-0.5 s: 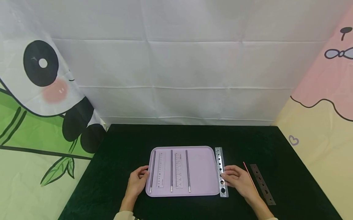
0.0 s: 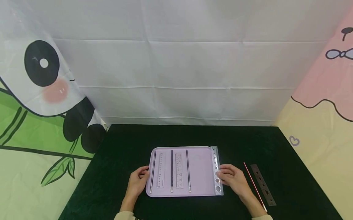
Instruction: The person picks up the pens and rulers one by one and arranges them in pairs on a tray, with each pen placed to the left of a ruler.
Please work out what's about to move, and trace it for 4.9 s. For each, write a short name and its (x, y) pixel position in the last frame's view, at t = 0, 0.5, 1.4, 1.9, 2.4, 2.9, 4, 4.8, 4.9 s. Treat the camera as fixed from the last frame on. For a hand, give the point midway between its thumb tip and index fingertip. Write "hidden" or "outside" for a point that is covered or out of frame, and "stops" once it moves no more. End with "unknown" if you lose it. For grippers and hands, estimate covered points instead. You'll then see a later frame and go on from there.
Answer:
clear stencil ruler: (217, 170) (213, 169) (205, 170) (201, 171) (199, 171) stops
right hand: (213, 169) (209, 167) (200, 168) (196, 170) stops

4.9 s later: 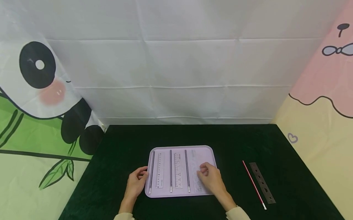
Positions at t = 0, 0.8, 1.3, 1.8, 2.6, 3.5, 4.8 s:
right hand: (194, 169) (203, 168) (210, 168) (217, 170) (233, 175) (248, 181) (244, 184)

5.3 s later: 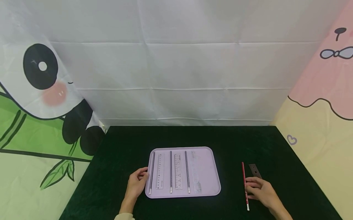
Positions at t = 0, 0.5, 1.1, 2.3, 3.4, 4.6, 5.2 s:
red pencil: (245, 186) (241, 180) (233, 175) (219, 170) (210, 169) (205, 170) (204, 171)
right hand: (240, 183) (236, 178) (228, 173) (213, 166) (206, 167) (200, 168) (198, 168)

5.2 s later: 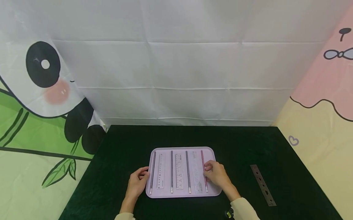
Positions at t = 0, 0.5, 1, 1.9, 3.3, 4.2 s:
right hand: (199, 168) (199, 169) (200, 170) (208, 169) (227, 171) (242, 175)

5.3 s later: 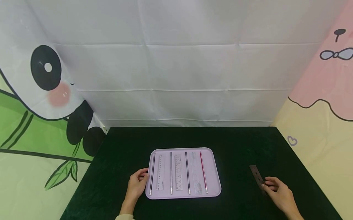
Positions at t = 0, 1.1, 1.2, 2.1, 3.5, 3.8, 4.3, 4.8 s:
pink-tinted stencil ruler: (262, 185) (259, 186) (260, 186) (256, 183) (238, 174) (233, 173) (225, 171) (219, 171)
right hand: (258, 181) (257, 183) (257, 183) (253, 180) (234, 171) (229, 170) (222, 168) (216, 168)

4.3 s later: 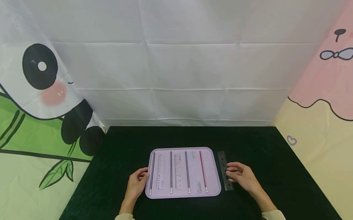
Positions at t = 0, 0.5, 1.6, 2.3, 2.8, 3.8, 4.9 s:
pink-tinted stencil ruler: (225, 170) (219, 170) (211, 170) stops
right hand: (222, 168) (215, 167) (208, 167) (207, 167) (207, 167) (204, 171) (206, 170)

